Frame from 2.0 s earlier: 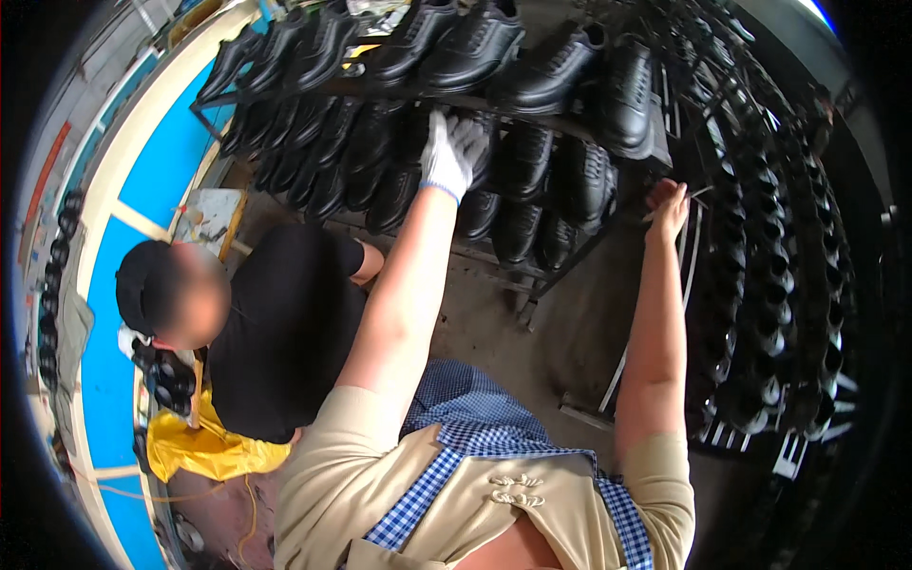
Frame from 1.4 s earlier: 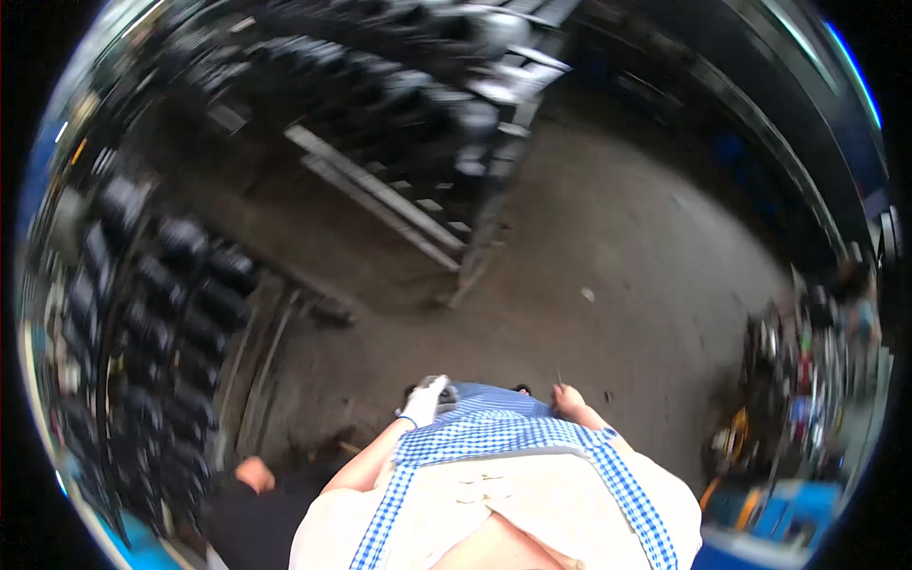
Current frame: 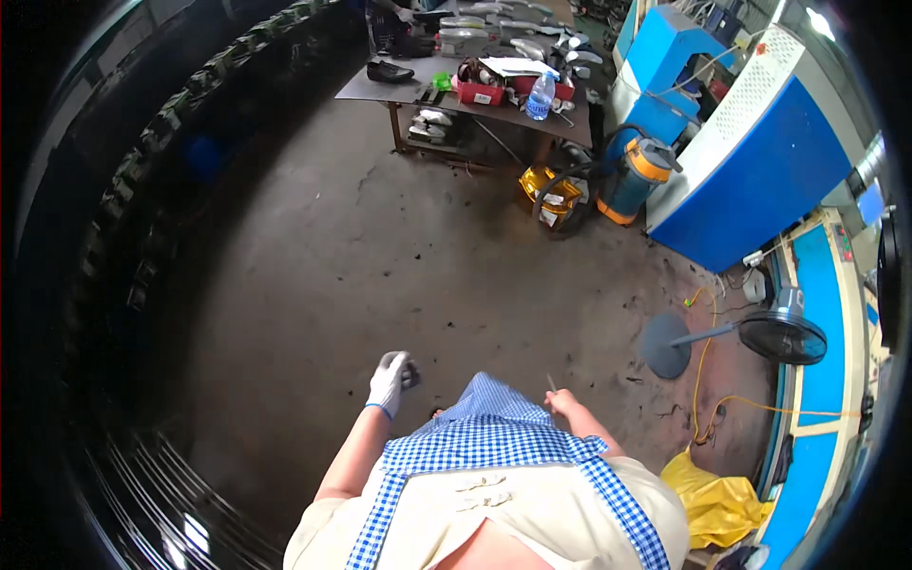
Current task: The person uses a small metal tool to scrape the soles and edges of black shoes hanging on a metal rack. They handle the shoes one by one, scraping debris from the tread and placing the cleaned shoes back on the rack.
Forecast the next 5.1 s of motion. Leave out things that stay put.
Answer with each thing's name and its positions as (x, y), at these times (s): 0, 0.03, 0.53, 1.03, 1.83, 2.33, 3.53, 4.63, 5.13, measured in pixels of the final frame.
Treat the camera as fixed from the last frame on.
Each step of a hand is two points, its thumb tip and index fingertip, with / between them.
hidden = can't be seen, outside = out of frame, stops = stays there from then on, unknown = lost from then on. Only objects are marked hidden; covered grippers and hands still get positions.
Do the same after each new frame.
small metal scraper: (551, 385) (551, 381) (499, 244) (445, 121) hidden hidden (332, 522) outside outside
small green plastic container: (443, 83) (443, 83) (443, 83) (443, 83) (447, 88) hidden (324, 538) outside outside
left hand: (403, 356)/(405, 357) (406, 344)/(408, 345) (357, 293)/(356, 298) (348, 225)/(351, 231) (422, 228)/(425, 234) (461, 264)/(463, 267) (519, 428)/(518, 424) outside outside
right hand: (547, 393)/(545, 404) (546, 390)/(544, 401) (500, 253)/(505, 261) (444, 124)/(447, 127) (445, 96)/(450, 98) (412, 111)/(413, 109) (319, 515)/(319, 513) outside outside

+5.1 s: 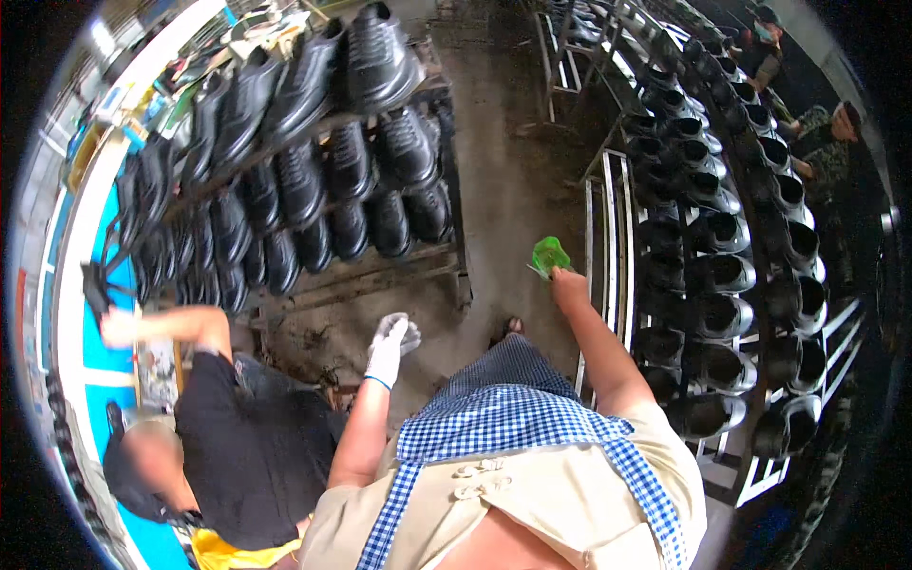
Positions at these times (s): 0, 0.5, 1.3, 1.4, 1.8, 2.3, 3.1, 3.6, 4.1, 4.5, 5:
small metal scraper: (540, 272) (552, 181) (478, 87) (458, 71) (379, 80) (283, 126) hidden hidden (116, 182) (114, 189) (114, 190)
small green plastic container: (550, 256) (557, 167) (470, 83) (449, 79) (373, 90) (278, 136) (202, 207) (197, 200) (192, 193) stops
black shoe: hidden hidden hidden hidden hidden hidden (131, 203) (131, 203) (124, 211) (124, 226) (124, 225)
left hand: (404, 322)/(404, 317) (516, 150)/(514, 146) (431, 65)/(425, 67) (419, 62)/(412, 65) (389, 63)/(383, 72) (321, 101)/(318, 107) (259, 112)/(259, 119) (255, 109)/(255, 117) (240, 110)/(239, 117) (247, 125)/(247, 131) (248, 132)/(248, 138)
right hand: (555, 278)/(555, 276) (565, 181)/(564, 181) (483, 84)/(484, 83) (464, 78)/(464, 77) (387, 83)/(387, 83) (290, 129)/(289, 130) (212, 202)/(214, 203) (175, 203)/(172, 205) (119, 185)/(123, 188) (115, 197)/(118, 205) (116, 197)/(118, 206)

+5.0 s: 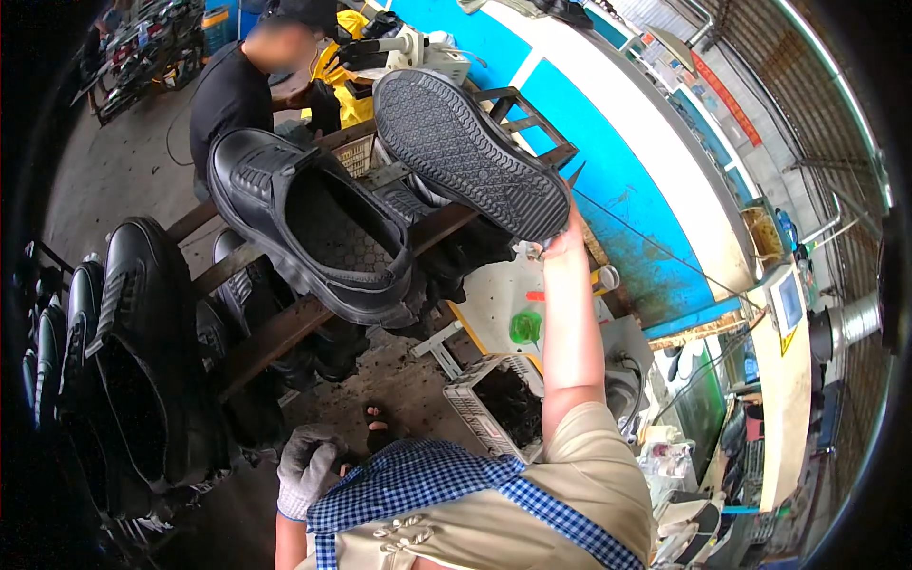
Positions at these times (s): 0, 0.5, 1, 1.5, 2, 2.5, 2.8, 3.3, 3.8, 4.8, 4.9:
small metal scraper: (574, 177) (571, 183) (567, 192) (559, 208) (562, 216) (504, 273) (461, 314) (385, 383) (332, 402) (287, 478) (297, 474)
black shoe: (470, 154) (416, 158) (441, 163) stops
black shoe: (314, 224) (314, 224) (306, 208) (376, 186) (370, 198) (252, 243) (190, 330) stops
black shoe: (154, 349) (154, 349) (154, 349) (154, 349) (154, 349) (154, 349) (154, 349) (240, 284) (269, 268) (148, 369) (148, 369)
left hand: (329, 449)/(329, 439) (327, 457)/(327, 445) (315, 480)/(316, 468) (302, 482)/(302, 468) (296, 483)/(297, 469) (292, 506)/(296, 494) (287, 519)/(289, 509) (273, 522)/(274, 511) (266, 510)/(266, 500) (267, 533)/(266, 524) (269, 534)/(267, 526)
right hand: (554, 173)/(529, 167) (480, 184)/(497, 176) (390, 227)/(416, 238) (518, 195)/(470, 178) (528, 202)/(474, 188) (317, 280)/(359, 286) (215, 458)/(181, 415) (297, 355)/(298, 313) (374, 335)/(330, 345) (261, 465)/(259, 457) (272, 465)/(271, 458)

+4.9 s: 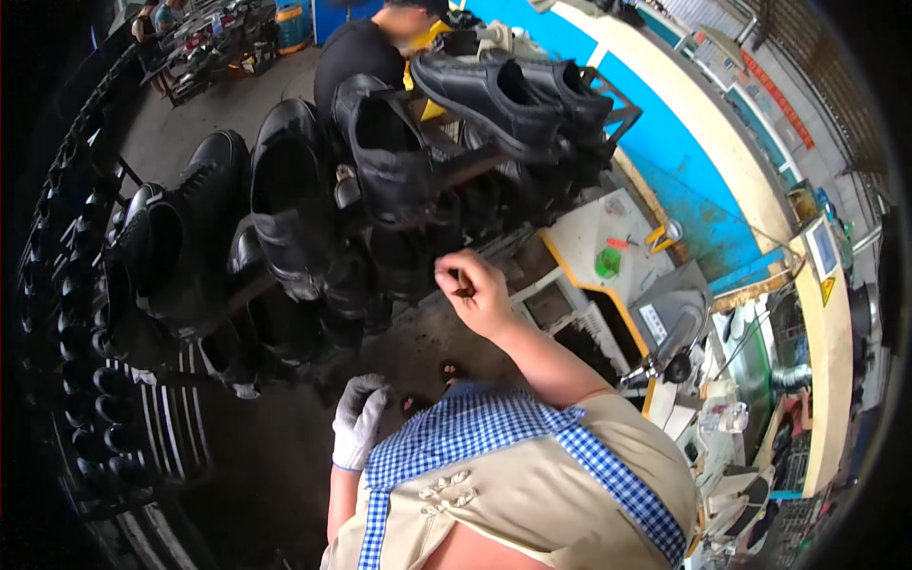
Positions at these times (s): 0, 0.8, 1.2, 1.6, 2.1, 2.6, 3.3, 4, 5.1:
small metal scraper: (460, 282) (441, 295) (407, 296) (410, 287) (434, 302) (402, 332) (344, 338) (383, 323) (386, 396)
pair of black shoes: hidden hidden hidden hidden (262, 322) (262, 322) (262, 322) (265, 320) (291, 369)
left hand: (381, 396)/(381, 387) (370, 365)/(342, 346) (339, 354)/(313, 336) (302, 353)/(271, 333) (307, 378)/(285, 364) (246, 417)/(233, 409) (301, 361)/(273, 352) (268, 305)/(229, 301) (315, 390)/(309, 381)
right hand: (437, 276)/(441, 265) (440, 303)/(441, 285) (413, 306)/(407, 260) (420, 296)/(416, 256) (432, 311)/(428, 283) (399, 339)/(395, 327) (335, 346)/(329, 331) (370, 333)/(368, 321) (377, 368)/(363, 368)

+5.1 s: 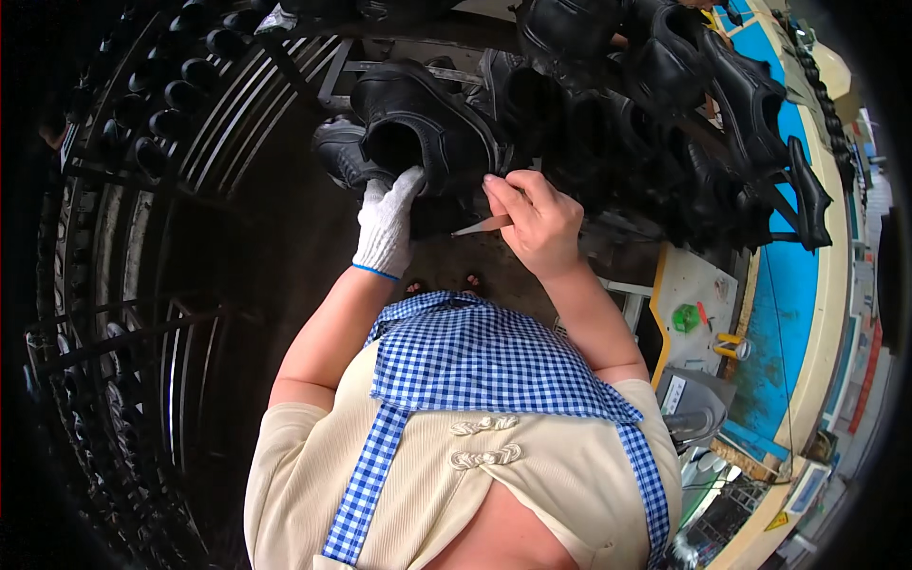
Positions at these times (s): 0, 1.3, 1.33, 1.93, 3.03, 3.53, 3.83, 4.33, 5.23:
small metal scraper: (483, 225) (539, 226) (546, 226) hidden (524, 251) (544, 247) (607, 229) (572, 251) (575, 227)
pair of black shoes: (410, 135) (410, 162) (408, 161) (429, 223) (440, 224) (436, 236) (424, 217) (388, 90) (410, 88)
left hand: (416, 169)/(410, 163) (416, 205)/(400, 196) (417, 209)/(400, 196) (419, 278)/(414, 251) (400, 259)/(407, 228) (386, 250)/(401, 228) (372, 239)/(387, 221) (374, 76)/(349, 61) (562, 118)/(547, 91)
right hand: (496, 195)/(491, 180) (512, 247)/(513, 247) (514, 239)/(513, 239) (469, 280)/(470, 243) (538, 248)/(541, 236) (531, 250)/(537, 241) (553, 263)/(560, 258) (534, 269)/(536, 264) (544, 234)/(540, 230)

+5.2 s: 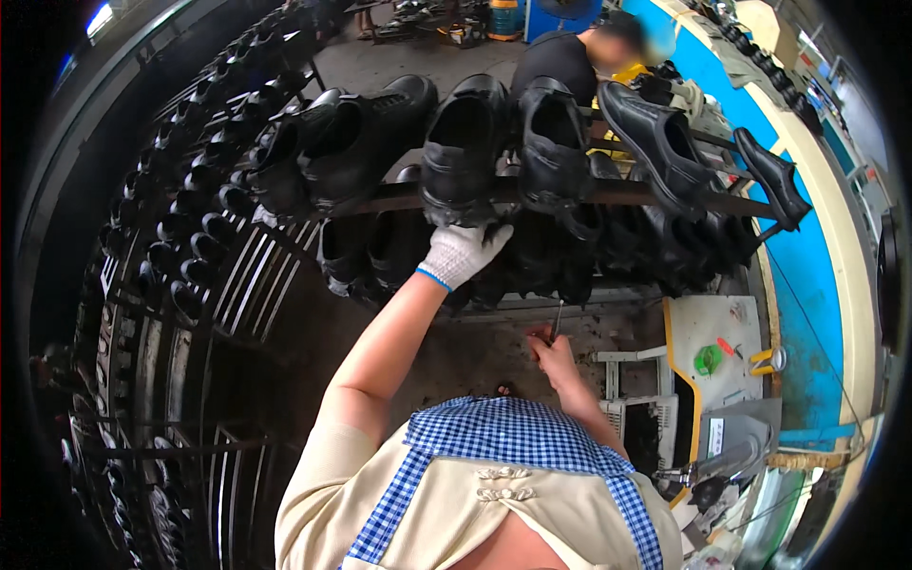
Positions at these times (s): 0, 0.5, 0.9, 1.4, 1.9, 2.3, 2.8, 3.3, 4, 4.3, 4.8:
small metal scraper: (556, 322) (568, 325) (616, 329) (589, 356) (552, 391) (587, 372) (550, 397) (590, 380) (561, 355) (558, 349) hidden
pair of black shoes: (492, 256) (490, 248) (502, 285) (497, 337) (502, 353) (494, 357) (495, 363) (495, 359) (506, 359) (508, 358) (502, 351)
left hand: (506, 235)/(491, 215) (509, 225)/(486, 220) (464, 306)/(458, 293) (463, 365)/(472, 324) (458, 371)/(479, 345) (451, 375)/(470, 352) (458, 381)/(474, 353) (455, 378)/(470, 353) (462, 378)/(483, 352) (465, 381)/(484, 354) (458, 372)/(473, 346)
right hand: (529, 337)/(526, 334) (548, 334)/(544, 331) (584, 324)/(586, 309) (567, 354)/(571, 331) (578, 387)/(583, 373) (576, 378)/(578, 368) (573, 388)/(579, 383) (575, 385)/(581, 380) (583, 345)/(582, 332) (580, 341)/(585, 330) (600, 352)/(606, 354)

